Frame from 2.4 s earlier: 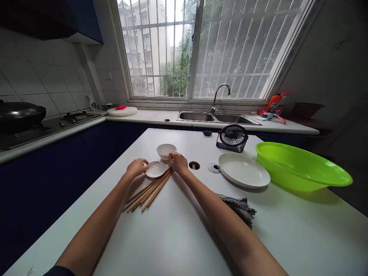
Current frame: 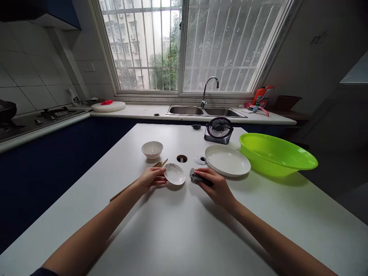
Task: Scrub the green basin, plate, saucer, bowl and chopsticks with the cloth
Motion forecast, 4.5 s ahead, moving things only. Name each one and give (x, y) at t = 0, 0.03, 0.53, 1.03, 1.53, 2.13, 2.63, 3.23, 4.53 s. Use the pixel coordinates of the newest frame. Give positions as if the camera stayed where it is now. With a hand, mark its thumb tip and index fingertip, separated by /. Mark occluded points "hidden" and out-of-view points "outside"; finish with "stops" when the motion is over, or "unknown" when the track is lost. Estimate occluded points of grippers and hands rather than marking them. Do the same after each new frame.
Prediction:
small white saucer: (175, 175) (175, 175) (174, 175) (174, 174) (173, 175) (174, 173) (179, 178) (180, 180) (179, 176)
grey cleaning cloth: (199, 178) (198, 177) (182, 174) (183, 176) (181, 177) (181, 176) (180, 175) (182, 179) (185, 185)
left hand: (169, 168)/(167, 171) (169, 168)/(167, 171) (171, 169)/(171, 172) (179, 190)/(174, 164) (180, 190)/(173, 163) (178, 189)/(174, 160) (174, 183)/(180, 177) (175, 185)/(181, 176) (178, 189)/(180, 169)
right hand: (197, 180)/(192, 173) (195, 179)/(191, 172) (177, 175)/(173, 170) (179, 177)/(174, 171) (178, 177)/(174, 172) (180, 177)/(174, 172) (180, 177)/(172, 172) (179, 181)/(173, 174) (185, 186)/(178, 187)

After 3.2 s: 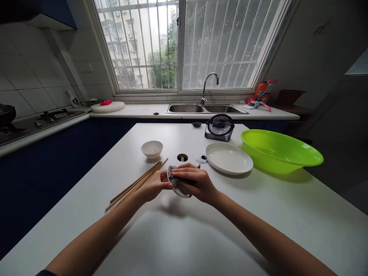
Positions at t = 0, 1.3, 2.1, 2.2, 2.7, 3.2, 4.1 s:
left hand: (174, 186)/(181, 176) (177, 190)/(179, 169) (174, 181)/(179, 178) (175, 181)/(180, 177) (176, 183)/(178, 178) (179, 186)/(181, 176) (177, 186)/(179, 179)
right hand: (179, 182)/(171, 175) (185, 186)/(178, 187) (184, 175)/(176, 178) (183, 174)/(176, 175) (183, 186)/(175, 184) (186, 181)/(179, 185) (182, 186)/(176, 184)

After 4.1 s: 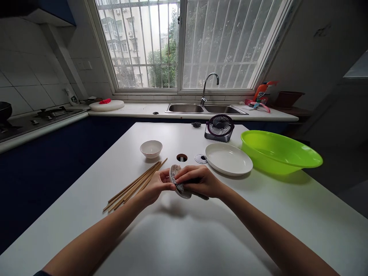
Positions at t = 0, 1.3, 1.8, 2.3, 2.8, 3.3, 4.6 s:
small white saucer: (179, 182) (169, 165) (170, 166) (175, 160) (177, 160) (175, 160) (173, 165)
grey cleaning cloth: (187, 185) (200, 189) stops
left hand: (177, 187)/(178, 179) (169, 162)/(165, 153) (164, 158)/(169, 161) (159, 153)/(168, 158) (168, 164)/(171, 158) (166, 161)/(168, 157) (174, 179)/(167, 154)
right hand: (182, 187)/(176, 185) (185, 184)/(185, 179) (183, 173)/(179, 175) (187, 164)/(186, 167) (190, 162)/(186, 165) (188, 166)/(183, 159) (180, 178)/(179, 165)

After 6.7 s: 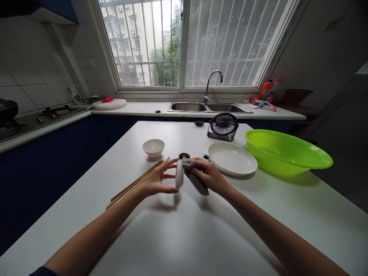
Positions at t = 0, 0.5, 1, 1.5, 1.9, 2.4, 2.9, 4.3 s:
small white saucer: (179, 175) (180, 177) (180, 175) (179, 174) (178, 173) (175, 170) (173, 167) (172, 168)
grey cleaning cloth: (195, 176) (195, 176) (193, 174) (184, 171) (182, 174) (180, 178) (180, 179) (183, 175)
left hand: (177, 192)/(180, 159) (179, 196)/(183, 161) (181, 190)/(182, 160) (179, 178)/(178, 158) (178, 169)/(178, 161) (171, 162)/(173, 159) (165, 158)/(174, 159) (163, 159)/(173, 155)
right hand: (189, 167)/(181, 164) (190, 168)/(181, 164) (191, 169)/(181, 161) (188, 173)/(179, 163) (188, 176)/(177, 167) (188, 181)/(174, 174) (189, 181)/(177, 174) (191, 177)/(180, 169)

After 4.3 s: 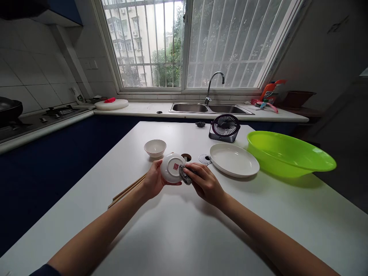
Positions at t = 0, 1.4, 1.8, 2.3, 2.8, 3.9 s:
small white saucer: (174, 168) (178, 175) (177, 173) (175, 172) (177, 174) (175, 168)
grey cleaning cloth: (185, 175) (188, 170) (184, 175) (187, 173) (186, 176) (191, 191)
left hand: (165, 159)/(175, 155) (171, 162)/(183, 156) (168, 159)/(178, 155) (166, 159)/(177, 154) (170, 161)/(182, 157) (179, 172)/(171, 152)
right hand: (192, 177)/(182, 169) (192, 173)/(185, 162) (190, 179)/(179, 172) (193, 176)/(182, 169) (191, 177)/(181, 170) (188, 196)/(181, 186)

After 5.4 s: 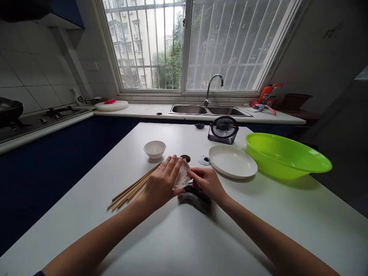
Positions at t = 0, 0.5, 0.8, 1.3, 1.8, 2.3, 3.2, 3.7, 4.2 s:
small white saucer: (182, 174) (188, 161) (202, 155) (225, 153) (234, 158) (235, 160) (231, 160) stops
left hand: (184, 186)/(183, 160) (190, 176)/(181, 149) (207, 167)/(195, 144) (229, 161)/(215, 142) (232, 166)/(225, 145) (233, 167)/(226, 146) (223, 149)/(222, 146) (157, 138)/(158, 139) (145, 147)/(146, 147)
right hand: (186, 171)/(187, 180) (200, 161)/(198, 166) (211, 155)/(212, 151) (236, 163)/(230, 154) (234, 167)/(239, 165) (237, 168)/(241, 165) (230, 158)/(230, 154) (192, 161)/(191, 161) (163, 154)/(164, 153)

